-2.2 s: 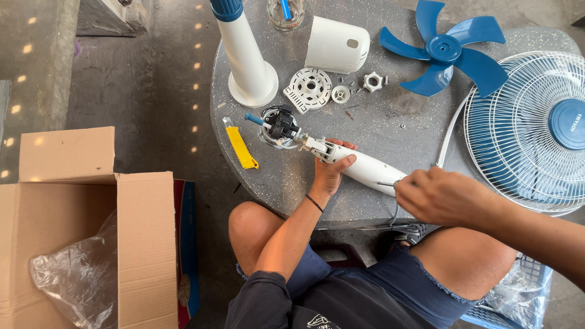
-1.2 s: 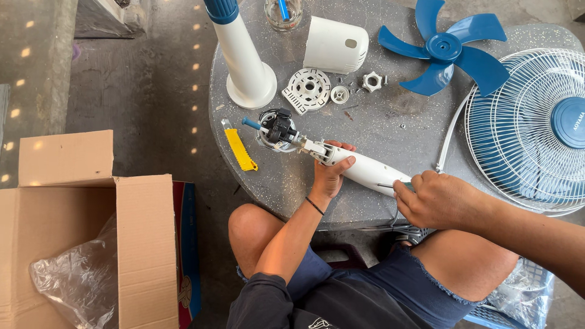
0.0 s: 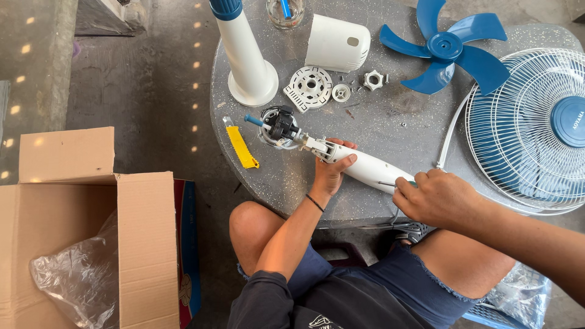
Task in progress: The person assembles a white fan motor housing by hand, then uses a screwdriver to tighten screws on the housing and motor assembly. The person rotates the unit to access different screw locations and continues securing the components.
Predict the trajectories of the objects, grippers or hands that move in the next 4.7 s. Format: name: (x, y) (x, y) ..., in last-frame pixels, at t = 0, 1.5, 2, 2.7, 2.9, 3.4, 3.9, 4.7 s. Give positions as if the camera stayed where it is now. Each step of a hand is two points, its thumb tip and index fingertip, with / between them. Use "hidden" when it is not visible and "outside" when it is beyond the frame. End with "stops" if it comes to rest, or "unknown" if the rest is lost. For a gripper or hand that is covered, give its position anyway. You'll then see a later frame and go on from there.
fan motor assembly with white housing: (336, 154) (319, 176) (332, 175) (326, 178) (323, 176) (316, 181) stops
green-handled screwdriver: (408, 186) (298, 123) (368, 143) (399, 175) (393, 176) (381, 198) (387, 205) (403, 228)
small metal screw: hidden (258, 112) (320, 122) (359, 148) (355, 151) hidden hidden hidden
left hand: (353, 158)/(341, 142) (339, 185)/(331, 165) (339, 174)/(339, 170) (335, 183)/(339, 182) (334, 187)/(339, 189) (331, 187)/(338, 177) (336, 206)/(339, 198) (350, 232)/(355, 224)
right hand: (418, 198)/(406, 188) (305, 131)/(301, 121) (374, 155)/(375, 141) (405, 189)/(411, 179) (402, 191)/(408, 182) (392, 207)/(395, 197) (399, 214)/(398, 204) (426, 237)/(428, 224)

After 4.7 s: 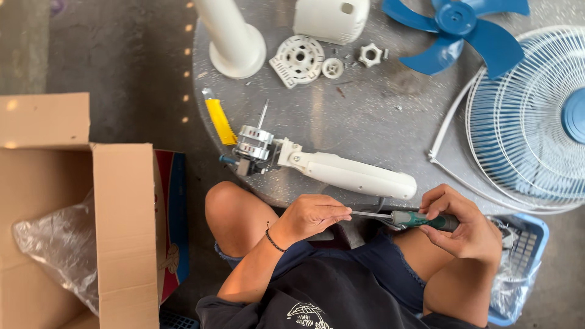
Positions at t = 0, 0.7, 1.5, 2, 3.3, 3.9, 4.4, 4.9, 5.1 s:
fan motor assembly with white housing: (315, 165) (315, 165) (313, 161) (312, 170) (284, 148) (289, 145) (298, 134) (343, 116) (366, 126)
green-handled screwdriver: (402, 218) (401, 202) (436, 190) (446, 185) (437, 175) (391, 193) (396, 185) (427, 180) (438, 188)
small metal screw: hidden hidden (374, 176) (390, 166) (386, 141) hidden hidden hidden hidden
left hand: (344, 219)/(350, 212) (343, 205)/(341, 180) (290, 150)/(292, 143) (294, 159)/(290, 142) (272, 146)/(248, 129) (300, 153)/(269, 132) (319, 152)/(284, 124) (354, 144)/(324, 95) (366, 169)/(350, 115)
right hand: (425, 230)/(429, 216) (433, 210)/(437, 199) (465, 203)/(473, 197) (474, 199)/(481, 194) (460, 193)/(469, 187) (414, 207)/(426, 202) (424, 202)/(437, 197) (456, 199)/(472, 197) (470, 207)/(486, 205)

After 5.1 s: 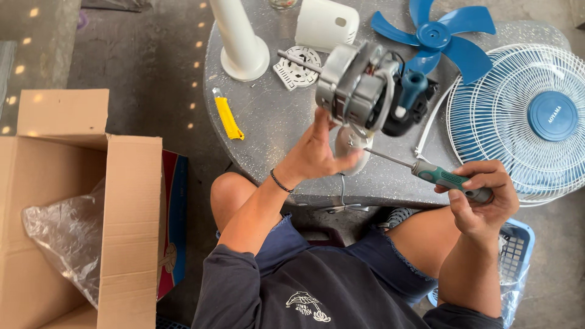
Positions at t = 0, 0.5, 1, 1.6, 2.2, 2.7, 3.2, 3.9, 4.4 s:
fan motor assembly with white housing: (358, 114) (369, 121) (365, 115) (361, 107) (350, 109) (353, 109) (365, 113) (379, 112) (381, 112)
left hand: (360, 152)/(343, 102) (362, 155)/(353, 98) (361, 152)/(353, 95) (357, 148)/(345, 87) (353, 145)/(348, 85) (356, 144)/(355, 89) (360, 150)/(359, 93) (377, 156)/(352, 86) (382, 151)/(351, 91)
right hand: (455, 186)/(469, 184) (449, 195)/(468, 187) (467, 182)/(492, 176) (444, 188)/(467, 171) (439, 196)/(462, 184) (434, 195)/(446, 182) (432, 191)/(451, 177) (429, 196)/(458, 178) (425, 194)/(450, 178)

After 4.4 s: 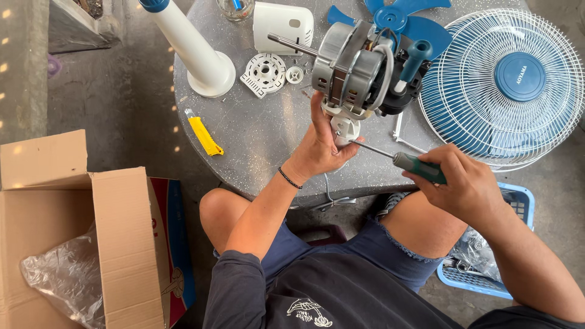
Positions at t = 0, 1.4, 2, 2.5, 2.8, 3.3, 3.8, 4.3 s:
fan motor assembly with white housing: (350, 105) (352, 98) (352, 102) (356, 103) (356, 104) (358, 105) (361, 112) (371, 112)
green-handled screwdriver: (405, 162) (406, 157) (406, 162) (408, 163) (408, 164) (410, 163) (410, 167) (415, 171)
left hand: (360, 142)/(315, 90) (360, 140)/(319, 85) (360, 144)/(319, 88) (361, 144)/(322, 93) (363, 144)/(322, 93) (364, 144)/(324, 95) (366, 156)/(355, 110) (369, 155)/(359, 112)
right hand: (408, 177)/(428, 157) (408, 175)/(420, 156) (409, 181)/(428, 155) (410, 183)/(428, 157) (418, 172)/(422, 158) (416, 169)/(427, 160) (431, 170)/(419, 162) (421, 186)/(432, 157)

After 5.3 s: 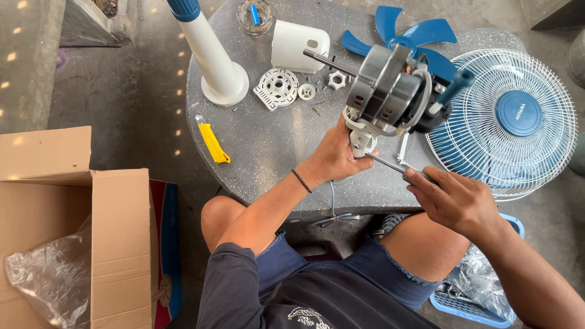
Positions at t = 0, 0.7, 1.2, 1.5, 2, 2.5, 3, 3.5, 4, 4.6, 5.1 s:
fan motor assembly with white housing: (375, 117) (375, 120) (380, 123) (380, 124) (309, 113) (262, 162) (241, 165) (236, 162) (240, 160) stops
green-handled screwdriver: (412, 175) (411, 175) (413, 180) (413, 179) (428, 173) (373, 151) (331, 185) stops
left hand: (373, 160)/(364, 113) (380, 155)/(365, 113) (380, 157)/(366, 121) (381, 156)/(367, 119) (338, 149)/(323, 120) (289, 164)/(263, 148) (258, 163)/(237, 153) (260, 161)/(235, 147) (262, 158)/(231, 142) stops
right hand: (413, 186)/(409, 172) (423, 178)/(405, 172) (413, 187)/(409, 176) (410, 187)/(408, 176) (425, 178)/(434, 163) (372, 160)/(378, 146) (345, 138)/(353, 123) (234, 114)/(226, 111) (267, 117)/(263, 117) (308, 151)/(307, 144) (294, 152)/(294, 147)

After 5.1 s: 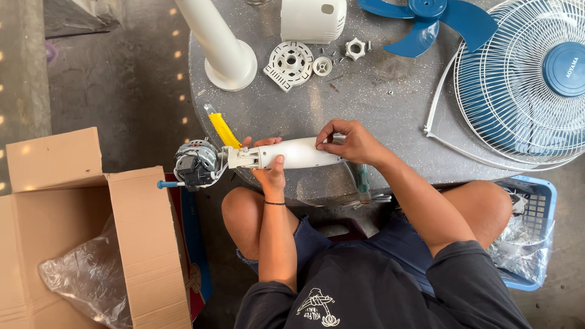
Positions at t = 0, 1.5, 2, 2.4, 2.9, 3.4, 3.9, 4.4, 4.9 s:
fan motor assembly with white housing: (265, 156) (260, 145) (262, 150) (264, 150) (266, 148) (275, 147) (319, 113) (355, 107) (359, 102)
green-handled screwdriver: (362, 178) (394, 162) (382, 174) (377, 170) (374, 166) (384, 173) (413, 167) stops
left hand: (281, 156)/(250, 137) (286, 144)/(245, 118) (294, 153)/(254, 123) (295, 151)/(255, 124) (298, 148)/(257, 120) (315, 149)/(274, 118) (372, 150)/(355, 118) (384, 158)/(377, 138) (386, 152)/(379, 136)
right hand: (321, 148)/(321, 143) (395, 174)/(402, 161) (395, 188)/(396, 170) (391, 185)/(392, 166) (392, 191)/(382, 165) (387, 187)/(397, 171) (416, 181)/(432, 166) (415, 183)/(432, 171) (413, 181)/(427, 172)

